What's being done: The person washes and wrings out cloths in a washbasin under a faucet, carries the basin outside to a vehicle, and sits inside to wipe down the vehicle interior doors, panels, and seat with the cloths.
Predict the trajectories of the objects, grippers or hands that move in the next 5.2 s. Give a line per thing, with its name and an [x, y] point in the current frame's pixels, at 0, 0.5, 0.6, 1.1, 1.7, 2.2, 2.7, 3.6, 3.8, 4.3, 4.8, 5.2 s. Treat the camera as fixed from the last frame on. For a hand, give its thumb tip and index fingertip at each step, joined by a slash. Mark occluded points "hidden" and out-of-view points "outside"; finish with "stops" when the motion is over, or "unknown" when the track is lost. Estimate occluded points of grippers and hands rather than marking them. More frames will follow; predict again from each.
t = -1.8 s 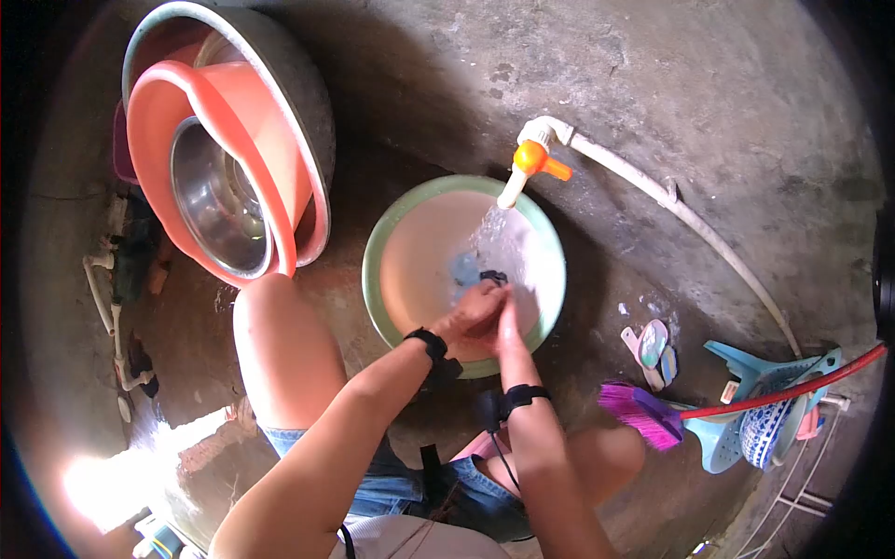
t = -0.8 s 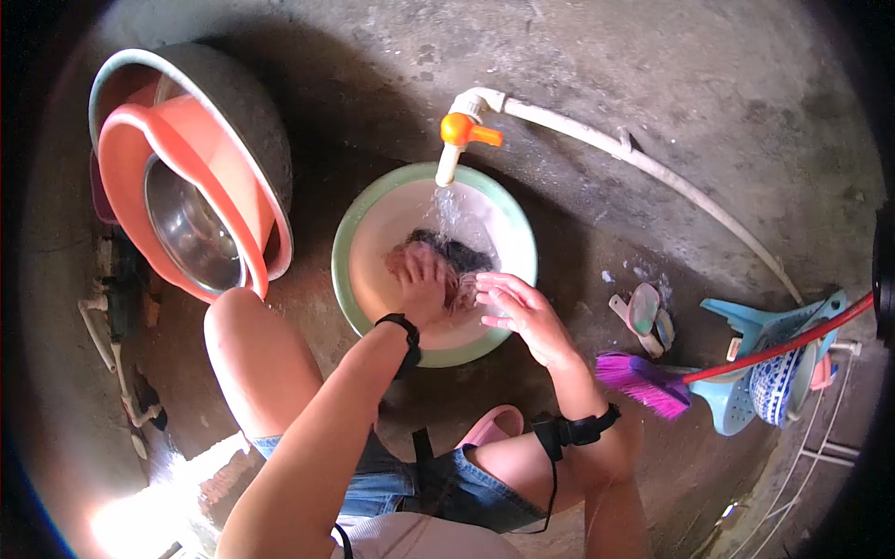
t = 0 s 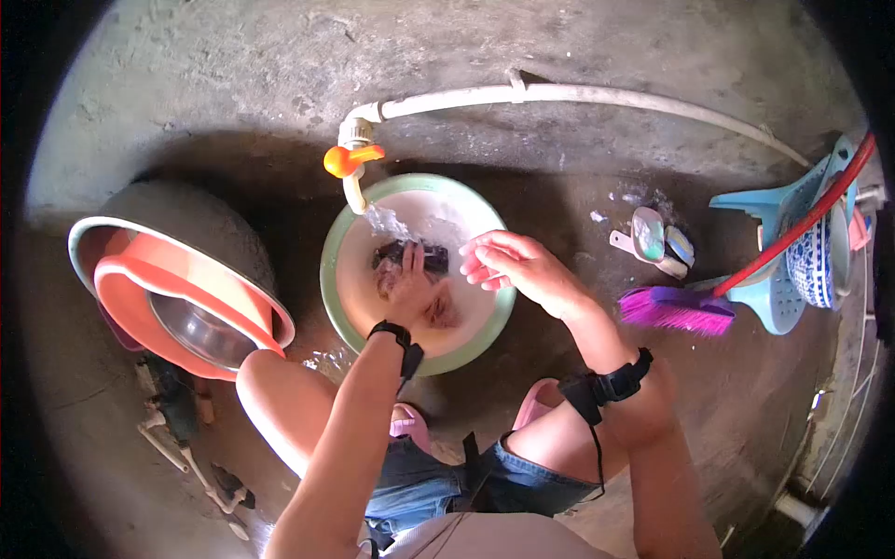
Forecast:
bunch of pink and dark gray cloths: [418, 278] [440, 280] [429, 285] [418, 285] [408, 285] [435, 290] [417, 284] [419, 283] [429, 278] [441, 278] [429, 288] [434, 292]
left hand: [448, 289]/[431, 245] [423, 299]/[434, 268] [420, 297]/[422, 260] [411, 287]/[407, 268] [452, 311]/[453, 281] [441, 272]/[453, 272] [424, 307]/[425, 302] [393, 275]/[392, 274] [411, 292]/[410, 285] [412, 284]/[423, 290] [391, 271]/[388, 255] [412, 288]/[411, 258]
right hand: [483, 246]/[468, 250] [472, 242]/[458, 249] [474, 242]/[459, 249] [474, 242]/[459, 249] [485, 243]/[471, 249] [483, 239]/[469, 246] [479, 243]/[466, 249] [481, 241]/[468, 248] [480, 244]/[467, 252] [471, 285]/[457, 248] [477, 296]/[484, 288] [487, 306]/[492, 290]

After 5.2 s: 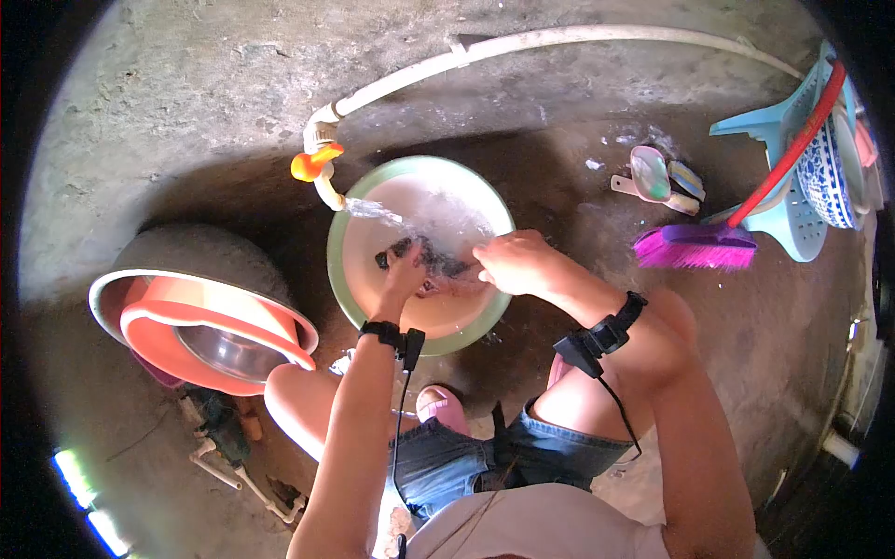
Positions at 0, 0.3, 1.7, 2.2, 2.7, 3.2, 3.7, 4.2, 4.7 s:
bunch of pink and dark gray cloths: [438, 270] [429, 270] [411, 282] [403, 278] [412, 290] [386, 293] [405, 280] [438, 395] [438, 395]
left hand: [420, 270]/[414, 241] [405, 262]/[407, 245] [401, 256]/[406, 253] [407, 272]/[399, 256] [413, 276]/[406, 267] [389, 268]/[385, 256] [411, 279]/[402, 258] [400, 281]/[396, 261] [351, 314]/[335, 300]
right hand: [486, 274]/[489, 257] [489, 262]/[497, 256] [456, 257]/[457, 255] [468, 282]/[458, 248] [461, 268]/[460, 261] [451, 249]/[448, 236] [354, 162]/[346, 141] [318, 213]/[315, 199] [497, 240]/[504, 216]

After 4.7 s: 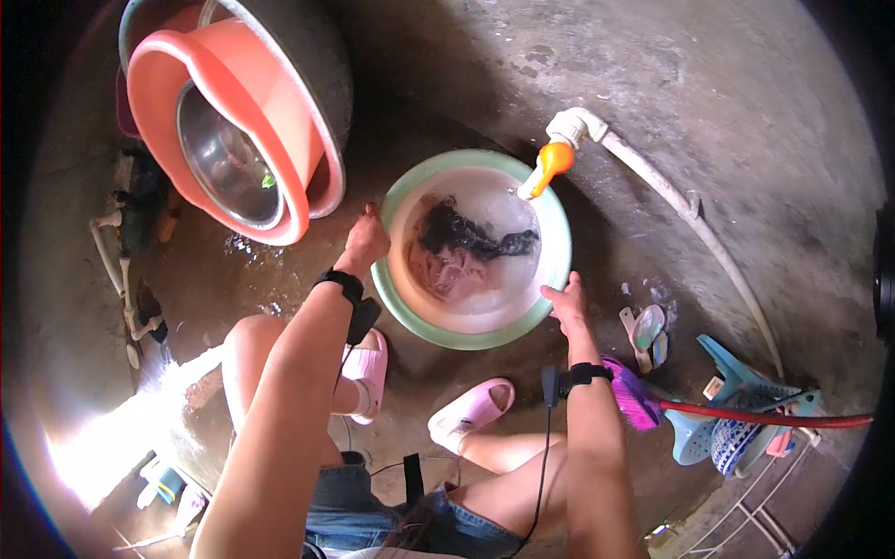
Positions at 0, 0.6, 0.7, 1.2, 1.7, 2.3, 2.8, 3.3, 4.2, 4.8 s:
green-rimmed white washbasin: [470, 249] [428, 378] [403, 425] hidden hidden hidden hidden hidden hidden hidden
left hand: [380, 230]/[372, 203] [313, 375]/[301, 349] [281, 418]/[269, 391] unknown
right hand: [541, 285]/[558, 273] [549, 414]/[568, 380] [547, 463]/[567, 416] unknown

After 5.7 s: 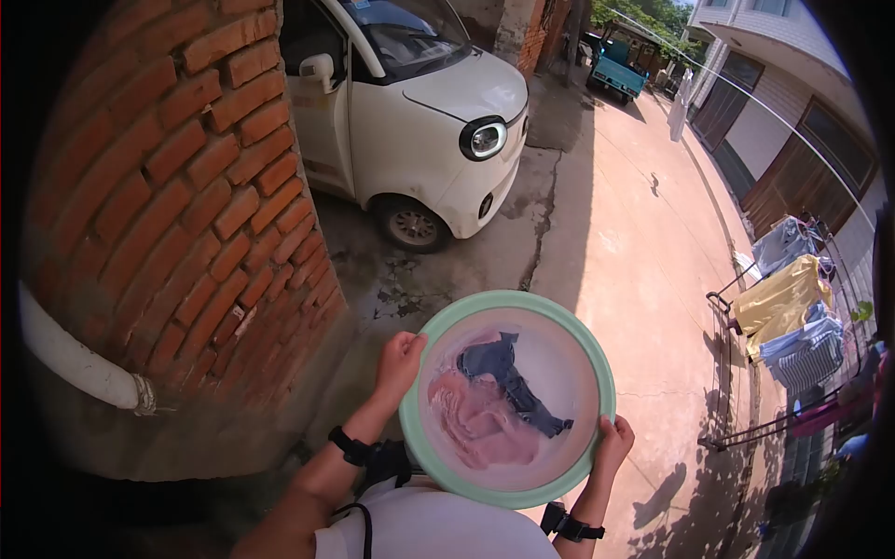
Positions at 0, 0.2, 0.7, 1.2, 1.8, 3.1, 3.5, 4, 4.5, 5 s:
green-rimmed white washbasin: [508, 398] [503, 328] [457, 195] [377, 145] [277, 133] [169, 135] [168, 142] [169, 150] [181, 173] [193, 204]
left hand: [423, 331]/[421, 340] [417, 273]/[416, 284] [378, 193]/[380, 202] [313, 165]/[317, 170] [230, 158]/[234, 162] [151, 172]/[151, 178] [145, 164]/[144, 170] [154, 166]/[150, 173] [172, 189]/[169, 195] [185, 220]/[183, 224]
right hand: [604, 413]/[604, 411] [597, 338]/[595, 337] [522, 178]/[521, 179] [419, 116]/[420, 119] [303, 107]/[304, 109] [195, 109]/[197, 111] [185, 117]/[188, 118] [183, 126]/[185, 128] [193, 152]/[194, 153] [204, 184]/[204, 185]

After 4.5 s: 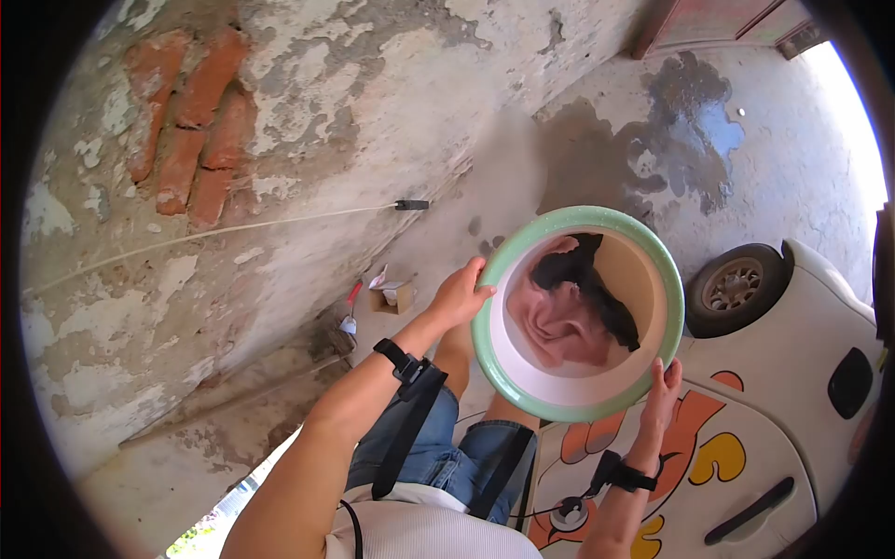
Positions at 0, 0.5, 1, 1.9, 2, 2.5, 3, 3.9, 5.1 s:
green-rimmed white washbasin: [578, 313] [581, 252] [575, 219] [567, 212] stops
bunch of pink and dark gray cloths: [571, 303] [571, 303] [571, 303] [567, 197] [565, 204] [566, 219] [575, 219] [579, 203] [645, 292]
left hand: [493, 287]/[485, 266] [523, 234]/[516, 225] [525, 202]/[517, 193] [550, 211]/[552, 201] [550, 218]/[552, 210] [552, 229]/[565, 218] [571, 244]/[570, 220] [588, 193]/[595, 186] [598, 234]/[587, 214]
right hand: [660, 356]/[660, 354] [636, 285]/[638, 282] [627, 243]/[628, 240] [569, 240]/[572, 221] [566, 245]/[570, 232] [568, 241]/[570, 233] [578, 220]/[574, 216] [567, 214]/[565, 215] [583, 298]/[600, 290]

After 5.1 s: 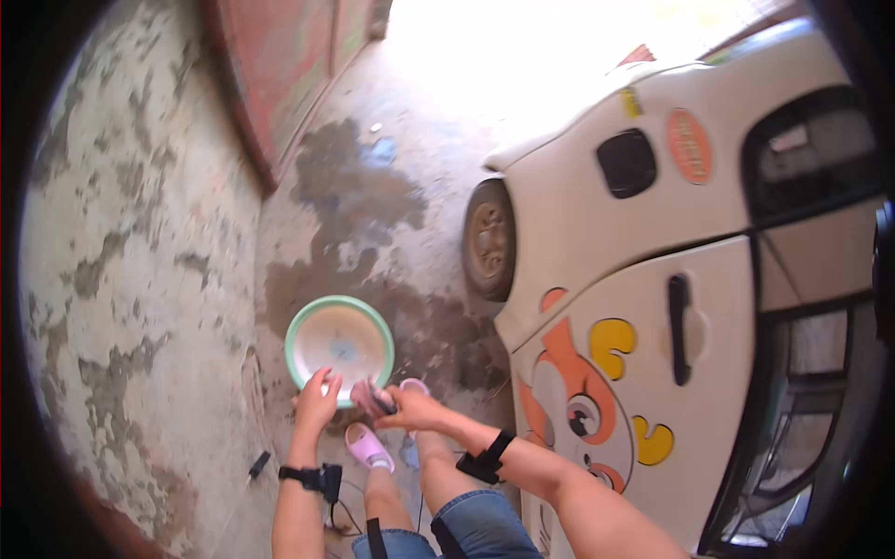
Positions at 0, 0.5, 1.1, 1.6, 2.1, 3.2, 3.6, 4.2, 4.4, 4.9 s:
bunch of pink and dark gray cloths: [372, 400] [436, 413] [650, 422] outside hidden hidden hidden outside [552, 543] [585, 493]

